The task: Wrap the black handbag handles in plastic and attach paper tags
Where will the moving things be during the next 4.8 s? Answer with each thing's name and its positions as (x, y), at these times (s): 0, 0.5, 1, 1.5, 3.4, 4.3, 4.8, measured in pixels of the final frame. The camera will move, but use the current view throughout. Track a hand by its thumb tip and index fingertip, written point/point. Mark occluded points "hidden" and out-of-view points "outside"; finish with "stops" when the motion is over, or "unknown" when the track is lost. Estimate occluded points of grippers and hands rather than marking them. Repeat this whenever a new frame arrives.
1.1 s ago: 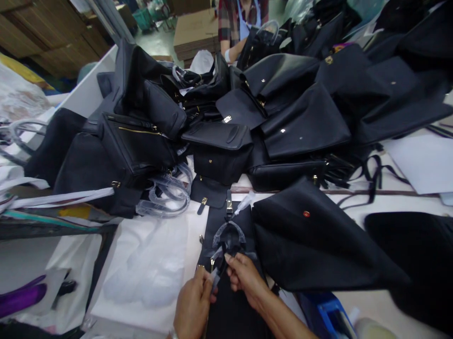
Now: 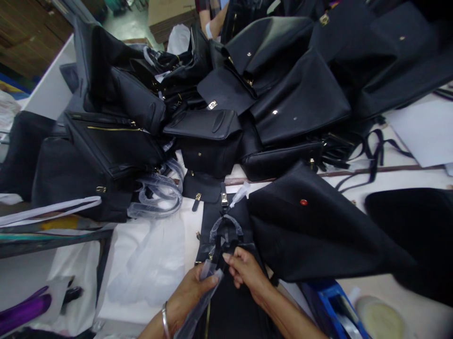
plastic-wrapped bag straps: (208, 282) (208, 277) (215, 265) (221, 254) (212, 271) (209, 282) (206, 282)
left hand: (221, 278)/(226, 272) (219, 267)/(223, 264) (223, 257)/(228, 256) (228, 247)/(231, 254) (226, 241)/(230, 259) (218, 238)/(224, 254) (219, 233)/(227, 250)
right hand: (225, 253)/(234, 261) (226, 249)/(234, 260) (233, 242)/(236, 254) (234, 243)/(238, 253) (219, 236)/(223, 245) (224, 240)/(217, 235) (224, 238)/(219, 246)

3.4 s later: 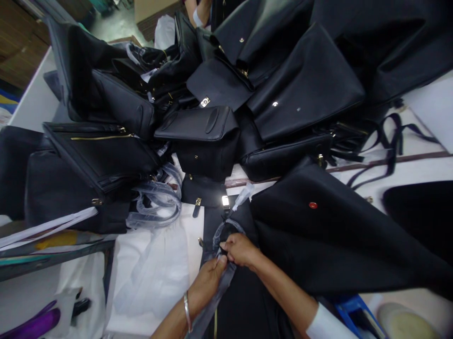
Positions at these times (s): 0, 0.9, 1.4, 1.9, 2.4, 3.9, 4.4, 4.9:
plastic-wrapped bag straps: (216, 287) (213, 299) (209, 299) (207, 294) (206, 295) (200, 311) (204, 308) (206, 303)
left hand: (229, 254)/(234, 273) (220, 249)/(228, 265) (221, 243)/(231, 260) (217, 234)/(234, 257) (212, 234)/(234, 263) (209, 286)/(213, 300) (220, 286)/(220, 293) (220, 280)/(220, 288)
right hand: (221, 244)/(226, 255) (227, 250)/(220, 244) (227, 248)/(223, 256) (223, 248)/(222, 249) (220, 242)/(222, 248) (221, 244)/(219, 242) (234, 240)/(232, 244) (236, 260)/(233, 263)

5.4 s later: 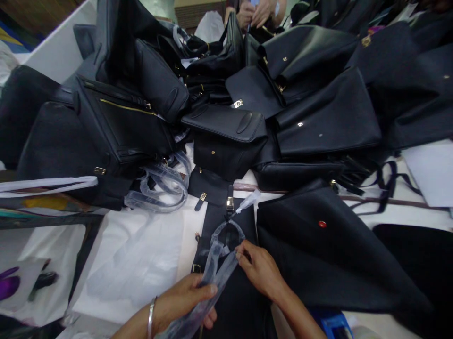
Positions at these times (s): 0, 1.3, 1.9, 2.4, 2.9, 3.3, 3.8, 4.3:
plastic-wrapped bag straps: (204, 297) (202, 294) (193, 294) (194, 296) (190, 310) (194, 308) (202, 299) (175, 281)
left hand: (219, 283)/(216, 293) (215, 284)/(211, 294) (222, 263)/(224, 271) (223, 264)/(224, 271) (228, 276)/(225, 281) (223, 286)/(222, 290) outside/(209, 327) (173, 325)/outside
right hand: (242, 255)/(240, 257) (243, 245)/(236, 242) (228, 267)/(229, 251) (224, 261)/(222, 260) (241, 289)/(227, 261) (220, 275)/(209, 266) (231, 257)/(221, 253) (228, 279)/(233, 245)

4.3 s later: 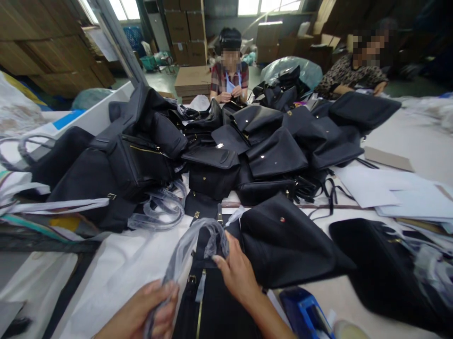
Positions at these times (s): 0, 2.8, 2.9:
plastic-wrapped bag straps: (180, 256) (245, 176) (245, 176)
short black strap with gold buckle: (190, 290) (185, 304) (183, 304)
left hand: (182, 272)/(180, 290) (181, 336)/(181, 329) (180, 335)/(180, 330)

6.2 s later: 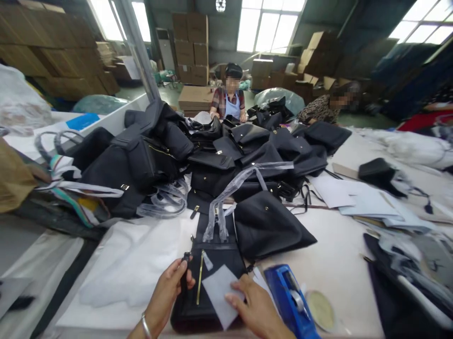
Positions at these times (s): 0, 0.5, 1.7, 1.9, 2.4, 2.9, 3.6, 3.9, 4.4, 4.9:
small white paper sheet: (224, 294) (212, 257) (183, 262) (186, 261) (185, 268) stops
short black strap with gold buckle: (185, 268) (176, 260) (183, 260) (185, 256) (188, 260) (190, 260) (191, 258) (191, 258) (188, 256) hidden
left hand: (188, 263)/(192, 264) (178, 260)/(186, 259) (183, 257)/(193, 251) (188, 259)/(195, 251) (184, 259)/(196, 256) (186, 258)/(196, 251) (190, 258)/(200, 254) (189, 257)/(200, 253) (188, 254)/(199, 260) (191, 256)/(200, 267)
right hand: (231, 298)/(230, 290) (217, 264)/(218, 256) (195, 263)/(199, 250) (196, 257)/(195, 244) (191, 252)/(192, 254) (193, 251)/(194, 253) (193, 252)/(198, 254) (193, 251)/(199, 254) (202, 249)/(198, 249) (192, 255)/(194, 258)

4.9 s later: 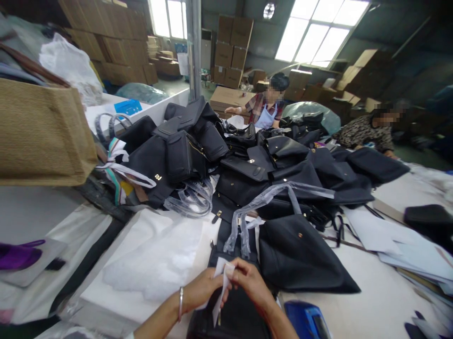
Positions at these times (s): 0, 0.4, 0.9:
left hand: (230, 273)/(235, 288) (225, 273)/(233, 274) (232, 276)/(238, 276)

